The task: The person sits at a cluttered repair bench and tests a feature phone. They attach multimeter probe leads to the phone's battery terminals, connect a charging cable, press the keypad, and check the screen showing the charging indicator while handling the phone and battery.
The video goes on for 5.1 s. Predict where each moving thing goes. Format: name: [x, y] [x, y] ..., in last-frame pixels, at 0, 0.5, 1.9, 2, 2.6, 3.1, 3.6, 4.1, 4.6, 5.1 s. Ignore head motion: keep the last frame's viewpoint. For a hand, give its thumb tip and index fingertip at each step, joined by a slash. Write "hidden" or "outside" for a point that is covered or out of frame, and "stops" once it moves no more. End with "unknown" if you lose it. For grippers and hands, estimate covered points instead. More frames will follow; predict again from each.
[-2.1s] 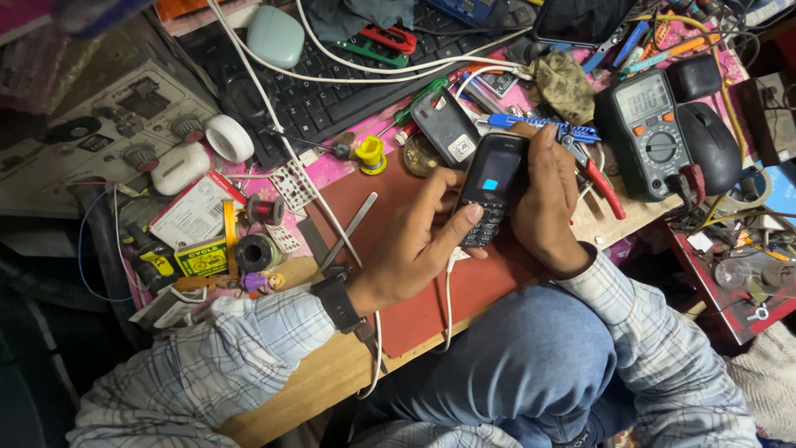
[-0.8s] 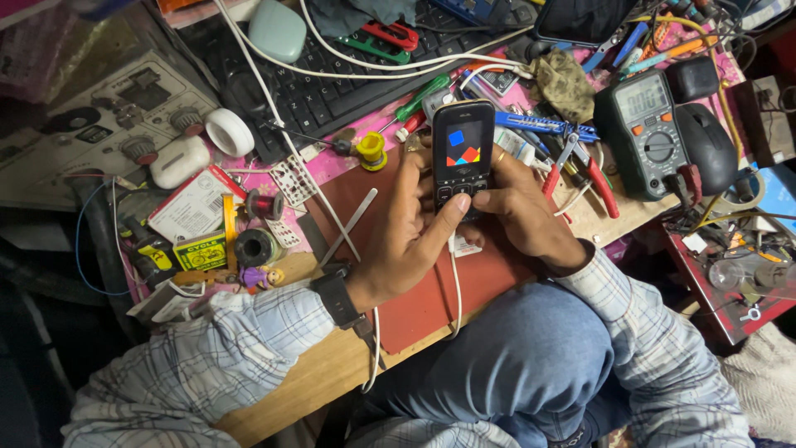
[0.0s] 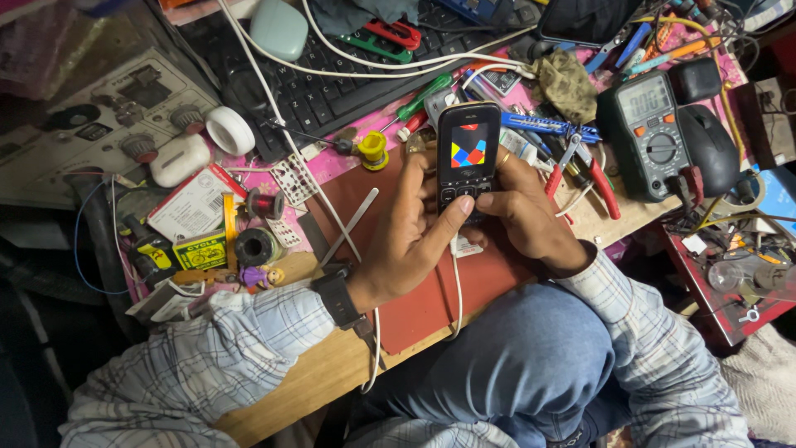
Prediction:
black feature phone: [466, 163] [468, 163] [468, 165] [468, 165] [470, 164] [470, 162] [476, 171] [475, 180] stops
left hand: [467, 202]/[460, 155] [466, 202]/[461, 156] [463, 203]/[462, 157] [465, 203]/[462, 156] [468, 203]/[464, 159] [471, 197]/[467, 154] [478, 204]/[475, 159] [474, 213]/[473, 168] [476, 216]/[475, 167] [478, 218]/[477, 171]
right hand: [489, 205]/[453, 150] [492, 208]/[451, 149] [489, 205]/[456, 149] [489, 206]/[458, 149] [493, 207]/[458, 151] [516, 192]/[510, 144] [669, 134]/[714, 154] [669, 140]/[705, 143] [676, 156]/[703, 127] [684, 159]/[714, 134]

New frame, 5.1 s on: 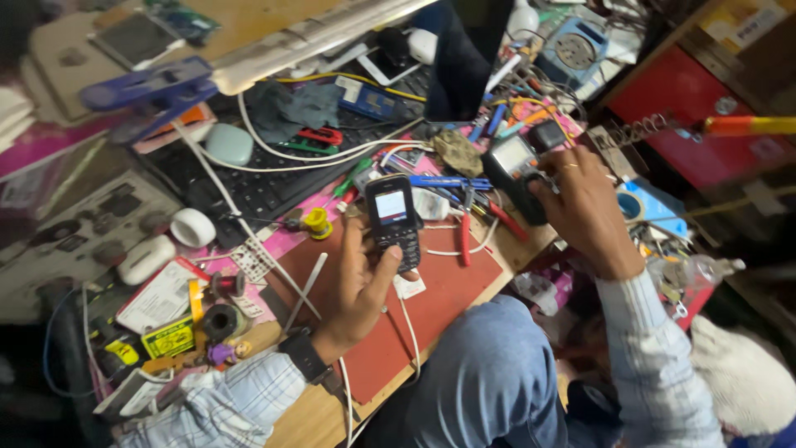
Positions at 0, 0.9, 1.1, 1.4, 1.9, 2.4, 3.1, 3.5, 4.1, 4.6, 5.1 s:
right hand: [533, 184]/[543, 164] [409, 246]/[404, 224] [413, 242]/[407, 225] [418, 239]/[413, 225] [423, 238]/[413, 225] [418, 237]/[408, 220] [411, 241]/[408, 221] [410, 248]/[405, 219] stops

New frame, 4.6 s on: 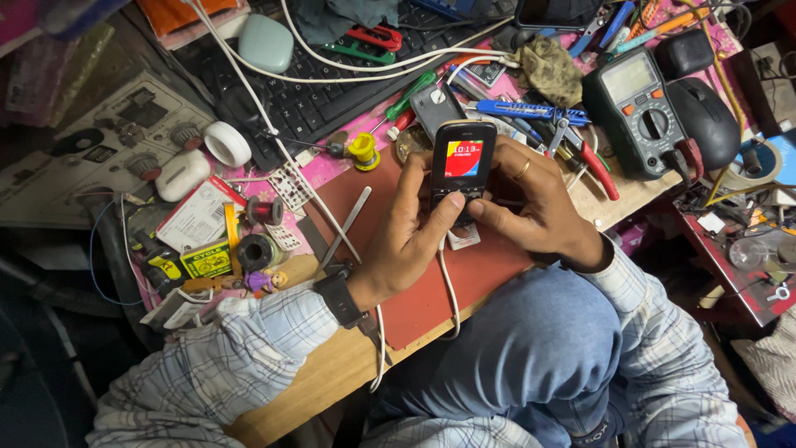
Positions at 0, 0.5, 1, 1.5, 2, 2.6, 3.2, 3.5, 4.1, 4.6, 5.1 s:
left hand: [456, 197]/[457, 160] [456, 195]/[456, 159] [457, 194]/[457, 160] [455, 195]/[457, 159] [455, 196]/[457, 156] [438, 193]/[451, 158] [439, 193]/[449, 156] [441, 193]/[454, 160] [444, 192]/[455, 157] [445, 195]/[453, 158] [439, 209]/[455, 159]
right hand: [472, 207]/[469, 162] [471, 208]/[471, 167] [471, 208]/[471, 169] [472, 208]/[470, 168] [472, 208]/[472, 170] [473, 207]/[473, 174] stops

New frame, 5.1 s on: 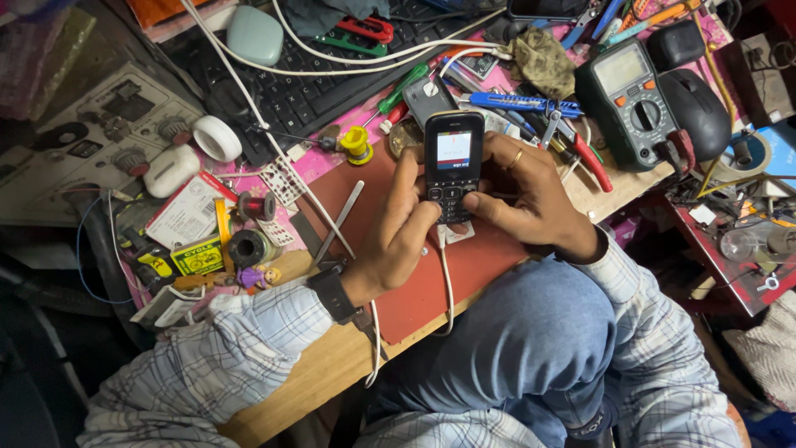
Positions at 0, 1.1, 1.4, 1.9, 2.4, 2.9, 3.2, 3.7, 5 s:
black feature phone: [453, 167] [453, 166] [455, 168] [454, 169] [454, 169] [454, 170] [454, 170] [454, 169] [498, 234]
left hand: [432, 201]/[448, 151] [447, 196]/[448, 153] [450, 197]/[447, 150] [452, 198]/[449, 152] [452, 199]/[446, 150] [452, 199]/[448, 151] [452, 199]/[445, 148] [452, 197]/[449, 150] [483, 260]/[480, 222]
right hand: [467, 198]/[471, 169] [467, 198]/[467, 165] [468, 201]/[466, 164] [467, 202]/[468, 168] [467, 203]/[469, 168] [467, 203]/[469, 168] [467, 203]/[470, 168] [468, 203]/[469, 167] [483, 255]/[474, 196]

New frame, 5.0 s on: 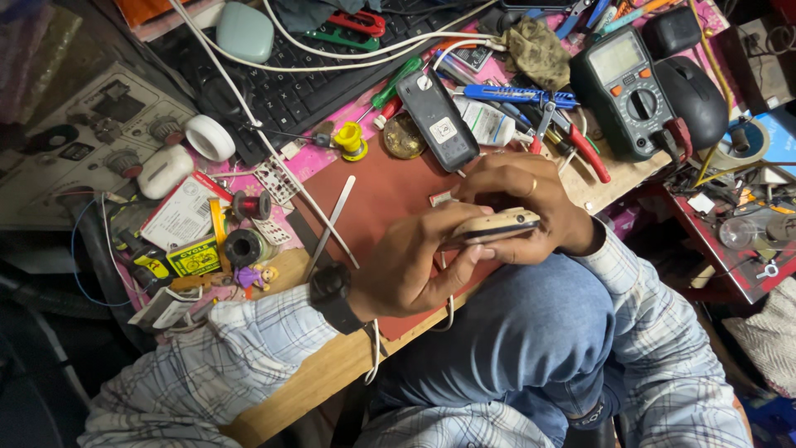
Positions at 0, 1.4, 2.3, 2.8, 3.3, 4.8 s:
black feature phone: [493, 228] [470, 180] [461, 164] [449, 159] [431, 158] [467, 204]
left hand: [478, 254]/[474, 216] [458, 211]/[438, 144] [457, 208]/[437, 143] [450, 199]/[443, 148] [438, 193]/[429, 140] [468, 239]/[469, 182]
right hand: [479, 249]/[468, 190] [524, 232]/[544, 208] [500, 218]/[517, 192] [463, 206]/[457, 157] [558, 160]/[541, 123] [609, 360]/[588, 290]

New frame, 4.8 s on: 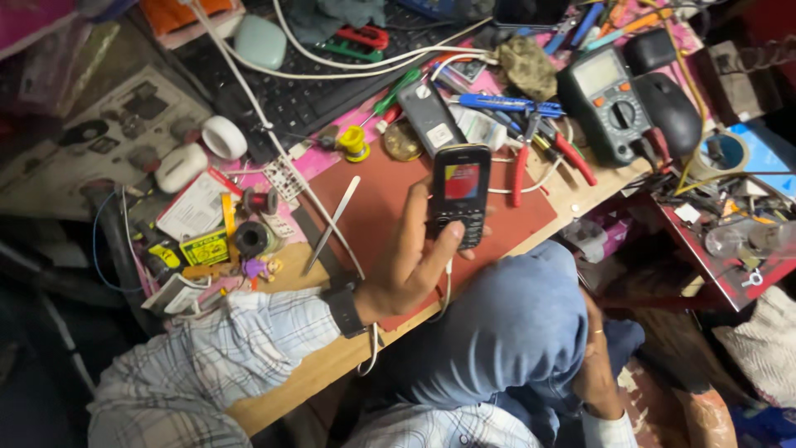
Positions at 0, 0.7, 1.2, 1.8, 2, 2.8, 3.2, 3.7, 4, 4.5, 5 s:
black feature phone: [459, 195] [448, 192] [447, 178] [452, 167] [454, 169] [452, 161] [423, 161] [433, 151] [438, 147] [450, 136] [436, 151]
left hand: [459, 227]/[461, 176] [447, 224]/[447, 175] [446, 214]/[443, 156] [450, 199]/[440, 140] [449, 202]/[441, 144] [453, 199]/[434, 143] [437, 165]/[428, 121] unknown
right hand: [592, 349]/[574, 287] [602, 318]/[617, 290] [465, 200]/[465, 179] [464, 195]/[464, 170] [461, 198]/[465, 172] [472, 197]/[482, 162] outside outside outside [681, 299]/[680, 299] [696, 256]/[695, 254]

